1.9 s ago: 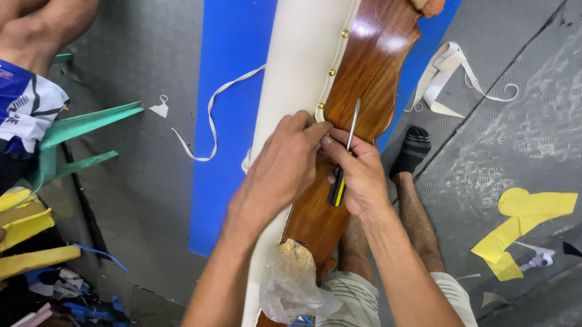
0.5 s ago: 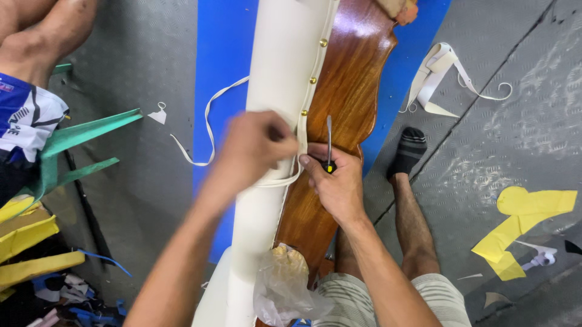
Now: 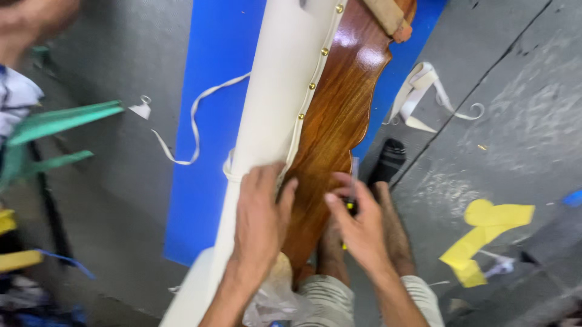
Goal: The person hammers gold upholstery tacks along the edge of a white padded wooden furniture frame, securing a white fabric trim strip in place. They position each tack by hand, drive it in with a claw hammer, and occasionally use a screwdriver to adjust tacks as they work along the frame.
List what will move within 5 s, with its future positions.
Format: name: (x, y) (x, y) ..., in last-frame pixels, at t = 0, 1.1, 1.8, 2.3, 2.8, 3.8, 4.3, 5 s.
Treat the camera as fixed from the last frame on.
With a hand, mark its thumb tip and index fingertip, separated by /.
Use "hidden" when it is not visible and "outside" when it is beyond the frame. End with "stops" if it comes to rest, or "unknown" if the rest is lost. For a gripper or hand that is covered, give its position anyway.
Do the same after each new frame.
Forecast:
screwdriver with black and yellow handle: (350, 204) (505, 122) (444, 113) (408, 108) stops
white fabric trim strip: (259, 180) (260, 173) (260, 173) (260, 173) (262, 172) (275, 176) (275, 180) (274, 183)
clear plastic bag of gold tacks: (275, 295) (274, 273) (270, 277) (265, 282) stops
gold upholstery tack: hidden hidden hidden hidden (390, 222) (315, 136) stops
left hand: (289, 180)/(282, 160) (267, 282)/(263, 278) (275, 278)/(271, 265) (305, 303)/(304, 298) (322, 165)/(307, 156) (308, 138)/(313, 145) (306, 140)/(312, 151) (306, 143)/(313, 155)
right hand: (332, 201)/(336, 179) (480, 120)/(502, 91) (386, 199)/(378, 187) (361, 296)/(342, 268) (401, 232)/(397, 223) (322, 133)/(319, 126) stops

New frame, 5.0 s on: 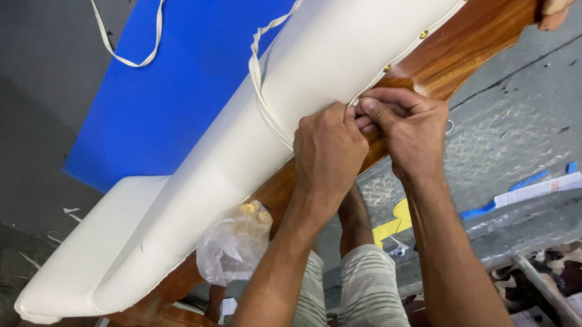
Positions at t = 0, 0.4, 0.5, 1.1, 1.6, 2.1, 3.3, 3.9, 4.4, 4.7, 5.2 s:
claw hammer with wooden handle: (555, 11) (555, 11) (555, 11) (555, 11) hidden hidden (405, 138) (422, 148) (427, 152) (434, 151) (465, 155)
white fabric trim strip: (284, 138) (283, 138) (283, 139) (274, 128) (269, 123) (275, 123) (281, 129) (281, 130) (282, 128) (285, 126) (290, 125)
left hand: (352, 107)/(350, 123) (351, 108)/(351, 125) (351, 108)/(350, 126) (352, 98)/(343, 116) (349, 95)/(339, 113) (352, 91)/(344, 116) (352, 97)/(345, 119) (355, 99)/(346, 120) (354, 105)/(344, 125) (354, 106)/(345, 122) (361, 110)/(352, 125)
right hand: (366, 101)/(365, 93) (364, 102)/(365, 93) (363, 102)/(364, 95) (358, 94)/(359, 89) (516, 36)/(539, 14) outside (396, 159)/(395, 155) (403, 165)/(405, 153) (405, 158)/(403, 151) (415, 152)/(413, 153) (447, 161)/(449, 164)

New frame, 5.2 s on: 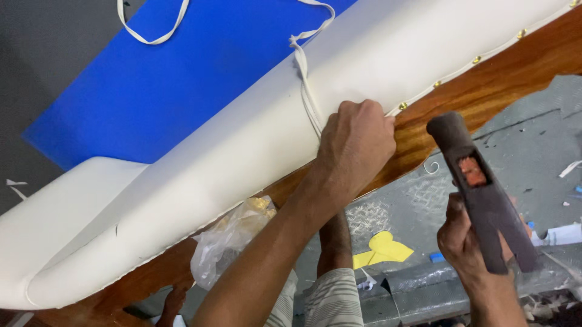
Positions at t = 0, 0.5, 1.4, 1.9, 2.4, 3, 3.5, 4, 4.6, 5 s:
claw hammer with wooden handle: (476, 186) (438, 146) (516, 168) outside outside outside outside outside hidden hidden
white fabric trim strip: (316, 125) (318, 125) (312, 123) (321, 133) (321, 133) (321, 133) (321, 133) (321, 133) (301, 127) (295, 124)
clear plastic bag of gold tacks: (227, 242) (227, 242) (227, 242) (243, 234) (230, 228) (228, 232) (231, 237) stops
gold upholstery tack: hidden hidden hidden hidden hidden hidden hidden (369, 247) (378, 153) (371, 131)
left hand: (393, 122)/(379, 137) (394, 121)/(379, 135) (390, 119)/(378, 136) (264, 253)/(264, 240) (227, 246)/(229, 232) (222, 241)/(218, 236) (263, 283)/(262, 281) (369, 243)/(369, 248) (362, 134)/(353, 130) (358, 130)/(345, 137)
right hand: (461, 188)/(464, 191) (441, 176)/(437, 172) (487, 177)/(481, 168) (573, 39)/outside (558, 13)/outside (557, 114)/outside (352, 286)/(345, 258) (371, 252)/(368, 235) (380, 157)/(379, 147) (375, 127)/(373, 118)

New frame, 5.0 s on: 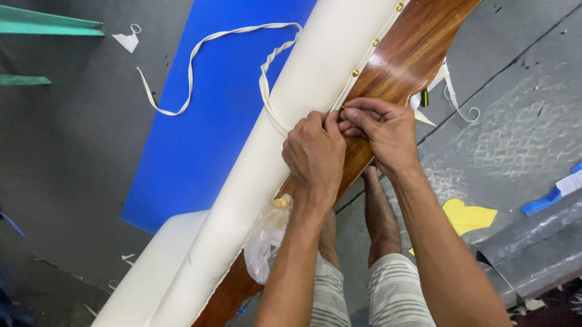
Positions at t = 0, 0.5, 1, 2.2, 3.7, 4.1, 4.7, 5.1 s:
right hand: (345, 103)/(341, 97) (345, 102)/(342, 97) (347, 104)/(344, 100) (355, 114)/(353, 109) unknown

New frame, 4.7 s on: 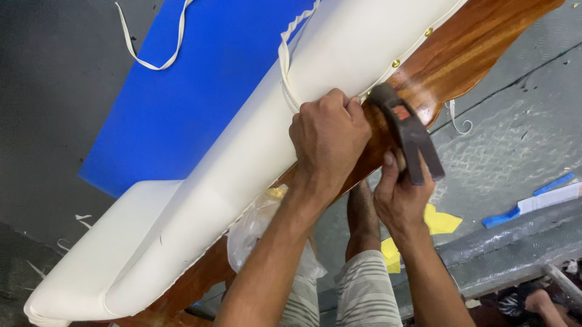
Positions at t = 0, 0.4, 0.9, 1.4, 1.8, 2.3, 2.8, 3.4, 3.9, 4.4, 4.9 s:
claw hammer with wooden handle: (406, 132) (413, 135) (433, 160) (416, 144) (409, 135) (425, 145) (451, 162) (408, 147) (414, 135) (424, 147) (437, 139)
right hand: (393, 158)/(396, 148) (394, 159)/(396, 149) (401, 158)/(399, 150) (406, 160)/(403, 157) (404, 158)/(400, 156) (411, 161)/(408, 155) (411, 161)/(411, 161) (384, 165)/(392, 153) (394, 161)/(396, 157) (403, 162)/(401, 159) (417, 156)/(415, 151)

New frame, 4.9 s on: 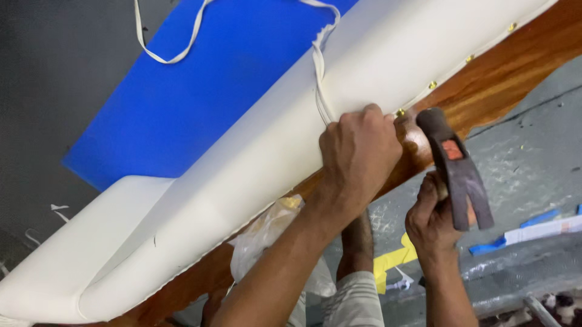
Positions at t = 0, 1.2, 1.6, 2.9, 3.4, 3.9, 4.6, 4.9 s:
claw hammer with wooden handle: (453, 165) (483, 168) (439, 148) (538, 109) hidden hidden hidden hidden
white fabric trim strip: (326, 115) (331, 116) (328, 113) (329, 115) (320, 153) (160, 239) outside (139, 293)
left hand: (391, 118)/(378, 131) (389, 134)/(381, 134) (389, 134)/(378, 133) (394, 125)/(376, 134) (343, 169)/(328, 172) (151, 256)/(148, 257) outside outside
right hand: (432, 181)/(430, 176) (471, 182)/(468, 183) (446, 166)/(448, 157) (517, 140)/(527, 131) unknown

